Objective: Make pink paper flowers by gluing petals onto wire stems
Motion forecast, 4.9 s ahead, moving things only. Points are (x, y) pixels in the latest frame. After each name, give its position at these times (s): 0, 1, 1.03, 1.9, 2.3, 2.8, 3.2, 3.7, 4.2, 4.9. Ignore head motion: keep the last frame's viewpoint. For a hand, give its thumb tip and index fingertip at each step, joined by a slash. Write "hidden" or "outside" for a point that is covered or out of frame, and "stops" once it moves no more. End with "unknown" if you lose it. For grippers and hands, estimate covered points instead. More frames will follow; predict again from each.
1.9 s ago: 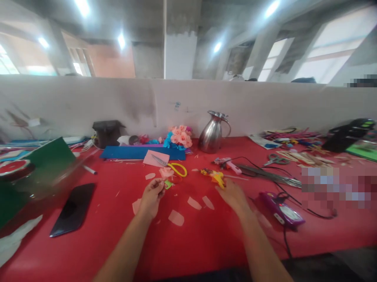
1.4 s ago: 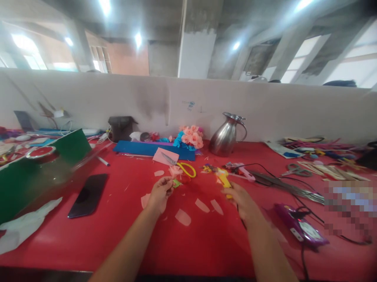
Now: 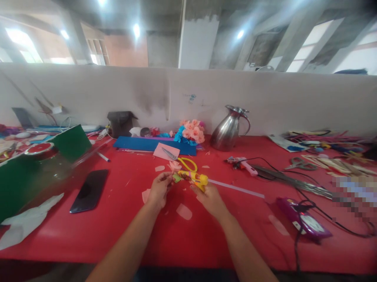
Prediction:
yellow hot glue gun: (199, 180) (200, 181) (201, 181) (201, 181) (203, 181) (202, 181) (200, 182) (199, 184) (192, 186) (196, 184)

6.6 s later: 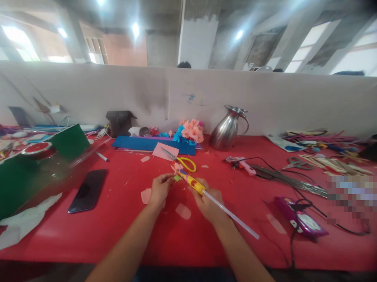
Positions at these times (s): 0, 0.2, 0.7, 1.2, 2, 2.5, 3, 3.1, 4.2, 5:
yellow hot glue gun: (196, 185) (196, 185) (198, 186) (195, 184) (225, 180) (242, 180) (235, 182) stops
pink paper flower: (177, 168) (177, 168) (177, 168) (178, 169) (179, 169) (177, 175) (176, 175) (176, 173) (174, 173) (159, 161)
left hand: (175, 178)/(175, 175) (176, 178)/(175, 175) (176, 177)/(176, 175) (177, 178)/(176, 175) (175, 176)/(175, 176) (177, 179)/(176, 173) (178, 179)/(176, 175) (176, 179)/(175, 173) (180, 178)/(178, 171) (173, 167)/(170, 165)
right hand: (192, 187)/(195, 180) (191, 187)/(195, 181) (193, 188)/(194, 181) (192, 187)/(194, 181) (214, 179)/(213, 179) (231, 174)/(236, 179) (238, 181)/(237, 174) (205, 178)/(202, 176) (189, 169)/(186, 174) (180, 177)/(178, 183)

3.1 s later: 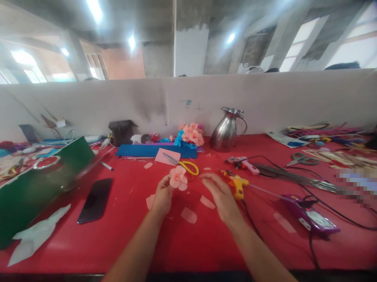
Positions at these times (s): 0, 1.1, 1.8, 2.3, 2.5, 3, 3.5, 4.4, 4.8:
pink paper flower: (178, 178) (177, 178) (162, 167) (166, 114) (179, 106) (185, 124) stops
left hand: (179, 184)/(177, 178) (183, 182)/(181, 175) (175, 172)/(172, 170) (185, 115)/(181, 113) (188, 112)/(187, 113) (172, 137)/(170, 134) (149, 173)/(147, 169) (159, 196)/(162, 191) (139, 182)/(140, 180)
right hand: (207, 180)/(204, 179) (191, 173)/(189, 178) (183, 182)/(182, 188) (178, 188)/(174, 191) unknown

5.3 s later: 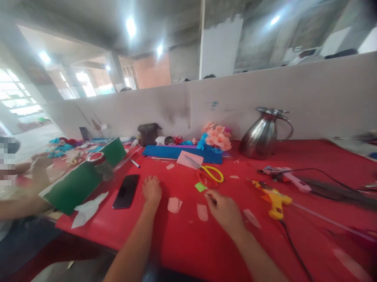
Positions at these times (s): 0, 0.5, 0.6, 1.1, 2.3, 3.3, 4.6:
thin wire stem: hidden hidden hidden hidden (159, 177) (160, 176) (190, 183)
left hand: (156, 182)/(156, 182) (154, 181)/(154, 179) (154, 181)/(155, 178) (155, 181)/(157, 179) (154, 178)/(156, 176) (156, 177)/(158, 178) (185, 184)/(190, 184)
right hand: (209, 195)/(207, 197) (207, 198)/(206, 200) (207, 198)/(206, 201) (207, 199)/(205, 201) (205, 200)/(203, 202) (204, 201)/(203, 203) (200, 184)/(198, 182)

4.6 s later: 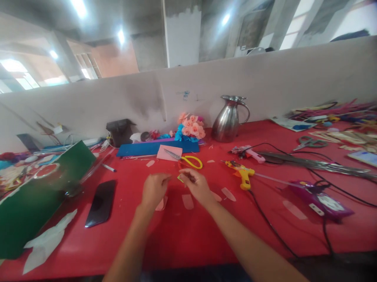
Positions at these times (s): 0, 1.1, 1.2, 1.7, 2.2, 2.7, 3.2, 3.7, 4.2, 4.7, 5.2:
pink paper petal: (229, 194) (229, 194) (229, 194) (229, 195) (229, 195) (182, 172) (185, 173) (187, 176) (187, 173) (189, 177) (180, 170)
left hand: (168, 178)/(173, 176) (177, 175)/(181, 173) (174, 174)/(178, 171) (176, 173)/(178, 171) (179, 174)/(181, 174) (184, 171)/(184, 170) (184, 174)/(183, 172) (187, 176)/(187, 175) (183, 173)/(185, 169) (190, 177)/(189, 176) (180, 173)/(179, 175)
right hand: (183, 175)/(181, 173) (204, 166)/(202, 170) (215, 164)/(213, 167) (218, 197)/(217, 198) (236, 197)/(233, 200) (189, 170)/(187, 175) (190, 171)/(187, 172) (190, 174)/(190, 174) (191, 173)/(191, 173) (192, 175)/(190, 177) (197, 171)/(194, 171)

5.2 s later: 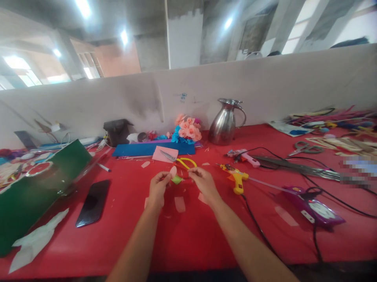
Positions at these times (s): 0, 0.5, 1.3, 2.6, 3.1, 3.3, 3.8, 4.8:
yellow hot glue gun: (238, 179) (238, 179) (238, 179) (235, 179) (237, 177) (238, 174) (209, 180) (198, 184)
yellow-handled scissors: (179, 161) (178, 161) (170, 149) stops
pink paper petal: (173, 172) (163, 169) (164, 168) (183, 186) (184, 186) (184, 186) (184, 186) hidden
left hand: (172, 175)/(171, 177) (163, 170)/(163, 173) (163, 171)/(164, 173) (182, 184)/(182, 186) (183, 185)/(180, 182) (175, 183)/(179, 181) (177, 186)/(178, 187) (178, 187)/(178, 188)
right hand: (189, 174)/(187, 174) (187, 169)/(184, 167) (183, 161)/(180, 160) (244, 179)/(240, 176) (235, 183)/(240, 185) (234, 183)/(233, 178) (207, 188)/(206, 183) (198, 191)/(198, 185)

